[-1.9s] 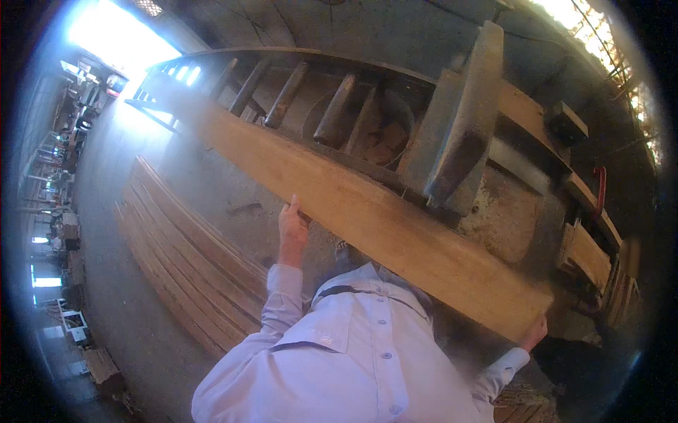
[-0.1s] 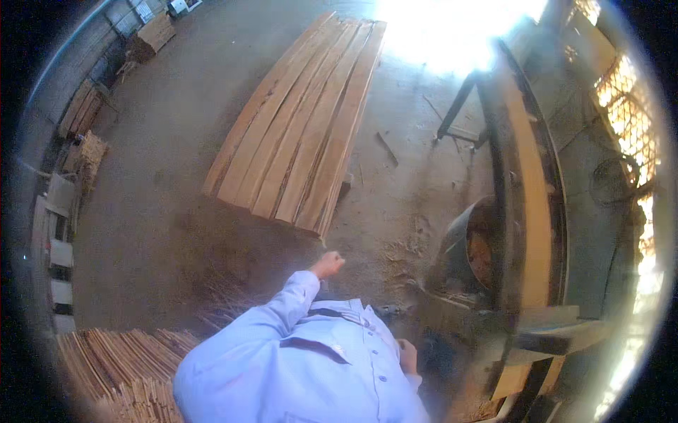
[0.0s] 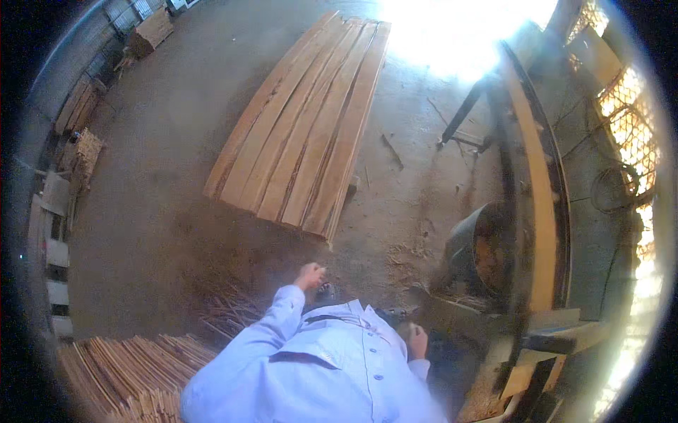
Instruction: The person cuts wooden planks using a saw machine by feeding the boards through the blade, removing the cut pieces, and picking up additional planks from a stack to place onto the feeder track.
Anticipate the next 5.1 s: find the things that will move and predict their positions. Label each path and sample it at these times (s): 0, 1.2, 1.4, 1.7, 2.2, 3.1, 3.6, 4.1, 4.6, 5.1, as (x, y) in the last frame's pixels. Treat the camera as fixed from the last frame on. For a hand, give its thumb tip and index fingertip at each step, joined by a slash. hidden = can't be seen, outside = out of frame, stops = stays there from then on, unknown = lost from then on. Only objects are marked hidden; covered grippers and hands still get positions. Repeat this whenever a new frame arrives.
long wooden plank: (329, 118) (329, 118) (329, 118) (329, 118) (329, 118) (308, 134) (307, 135) (310, 153) (305, 169) (304, 169)
left hand: (323, 271)/(322, 272) (280, 235)/(280, 239) (288, 235)/(287, 241) (283, 243)/(282, 248) (282, 247)/(280, 250) (280, 234)/(280, 235) (281, 227)/(286, 233) (287, 228)/(289, 229) (282, 222)/(286, 227) (273, 217)/(282, 223)
right hand: (410, 326)/(408, 327) (404, 218)/(405, 224) (407, 244)/(410, 248) (347, 311)/(352, 316) (311, 282)/(315, 288) (311, 302)/(310, 305) (314, 307)/(312, 310) (321, 297)/(321, 301) (325, 289)/(326, 294) (296, 222)/(303, 222)

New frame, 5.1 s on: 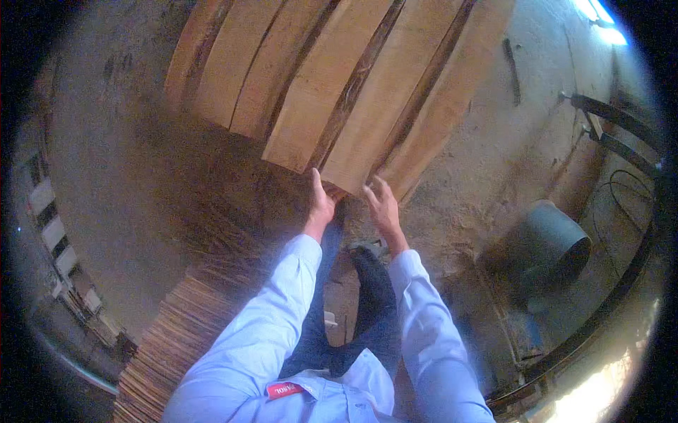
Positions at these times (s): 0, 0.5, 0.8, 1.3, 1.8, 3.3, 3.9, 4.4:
long wooden plank: (397, 63) (392, 70) (378, 65) (425, 52) (587, 128) (559, 164) (544, 221) (554, 230)
thin strip of bark: (353, 90) (354, 80) (341, 70) (377, 55) (475, 180) hidden hidden (226, 237)
left hand: (318, 175)/(331, 170) (322, 176)/(335, 172) (292, 170)/(315, 168) (282, 169)/(299, 174) (430, 228)/(425, 199) unknown
right hand: (366, 189)/(376, 181) (358, 162)/(372, 166) (342, 160)/(354, 168) (379, 226)/(374, 217) (427, 371)/(423, 361) (446, 395)/(440, 377) (439, 382)/(430, 380) (455, 390)/(447, 384)

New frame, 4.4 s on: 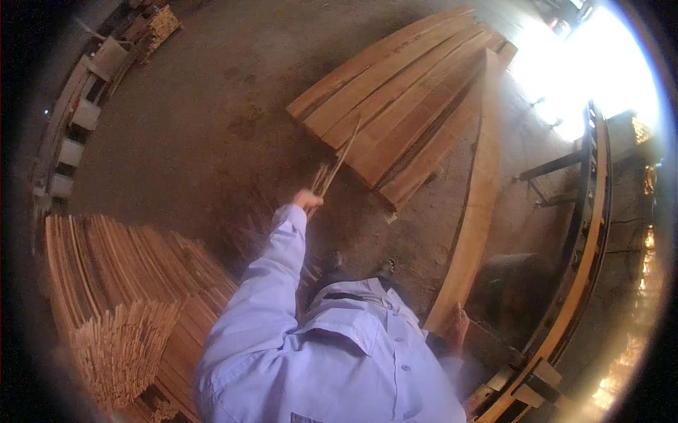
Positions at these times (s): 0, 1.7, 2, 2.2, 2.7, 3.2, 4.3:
long wooden plank: (482, 190) (453, 183) (454, 178) (447, 183) (476, 174) (497, 211) (505, 221)
thin strip of bark: (323, 182) (194, 239) (201, 240) (194, 240) hidden hidden hidden
left hand: (319, 200)/(308, 200) (195, 238)/(183, 233) (190, 231)/(177, 231) (202, 244)/(195, 240) (340, 248)/(334, 246) (456, 229)/(448, 229) (485, 201)/(486, 207)
right hand: (457, 303)/(449, 307) (436, 282)/(426, 286) (437, 279)/(430, 285) (433, 277)/(424, 280) (438, 295)/(434, 298) (461, 364)/(456, 368) (475, 399)/(464, 408)

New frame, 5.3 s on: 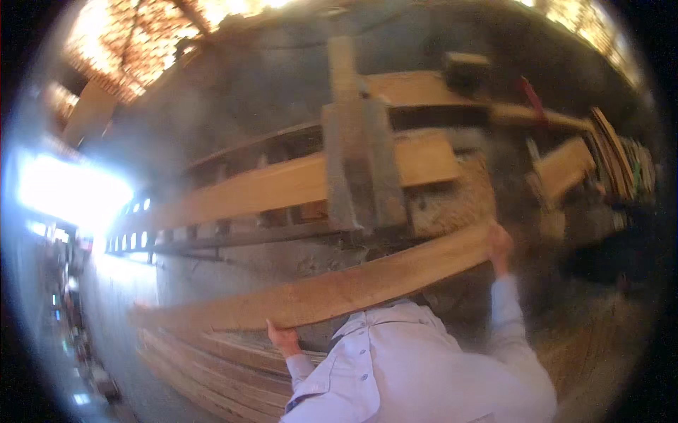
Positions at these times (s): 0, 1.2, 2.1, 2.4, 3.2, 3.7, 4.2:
long wooden plank: (312, 296) (269, 190) (242, 186) (224, 189) (201, 211) (206, 203) (242, 191)
left hand: (267, 321)/(274, 310) (246, 224)/(245, 217) (271, 200)/(269, 199) (262, 193)/(262, 197) (252, 202)/(252, 209) (257, 203)/(261, 211) (239, 207)/(244, 211)
right hand: (490, 224)/(492, 229) (457, 165)/(456, 162) (466, 164)/(465, 158) (467, 157)/(463, 155) (438, 174)/(445, 159) (386, 142)/(392, 134) (441, 170)/(442, 168)

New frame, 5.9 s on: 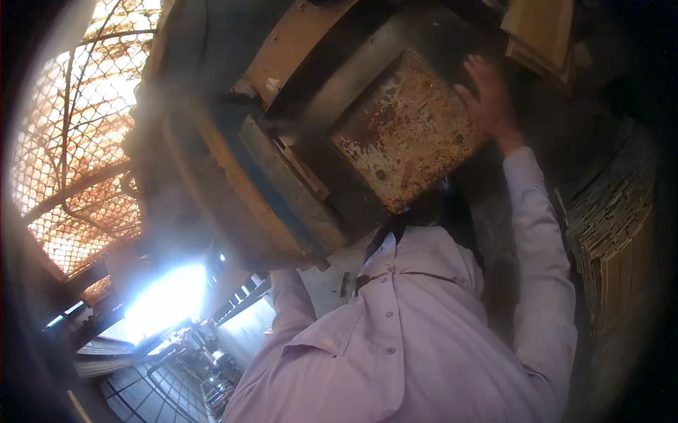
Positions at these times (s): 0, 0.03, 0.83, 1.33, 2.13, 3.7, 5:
long wooden plank: (302, 169) (304, 165) (299, 175) (230, 269) (262, 222) (256, 234) (256, 230)
left hand: (272, 225)/(270, 219) (275, 221)/(272, 215) (282, 242)/(279, 237) (293, 231)/(292, 225) (283, 226)/(284, 227) (282, 226)/(286, 229) (305, 222)/(297, 218)
right hand: (466, 86)/(472, 66) (466, 84)/(472, 64) (466, 78)/(473, 56) (464, 77)/(473, 56) (475, 74)/(477, 57) (466, 75)/(469, 53) (371, 109)/(371, 98)

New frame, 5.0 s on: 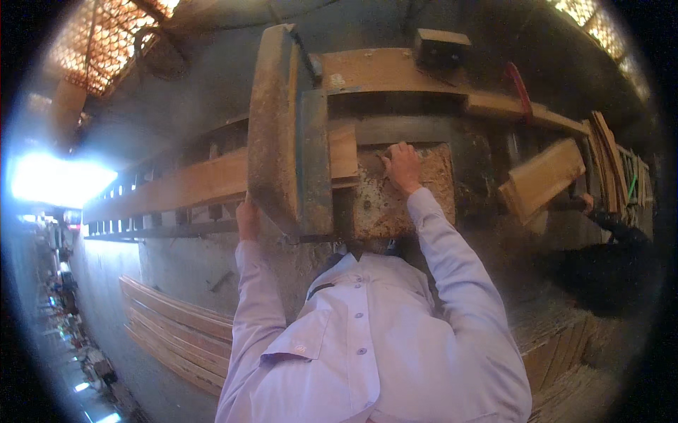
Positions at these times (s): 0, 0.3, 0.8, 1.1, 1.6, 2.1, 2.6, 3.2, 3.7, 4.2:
long wooden plank: (341, 186) (249, 194) (249, 194) (249, 194) (241, 199) (354, 188) (394, 167) (376, 168) (407, 159) (395, 164)
long wooden plank: (207, 180) (190, 189) (190, 189) (190, 189) (204, 183) (208, 187) (223, 162) (210, 180) (202, 175) (221, 162)
left hand: (254, 204)/(251, 196) (276, 236)/(279, 233) (289, 264)/(287, 266) (236, 237)/(238, 237) (227, 201)/(225, 195) (243, 203)/(234, 193) (242, 195)/(237, 184) (237, 195)/(232, 185) (240, 176)/(247, 179) (240, 192)/(237, 194)
right hand: (384, 158)/(390, 151) (374, 203)/(374, 199) (346, 239)/(345, 239) (397, 388)/(394, 388) unknown

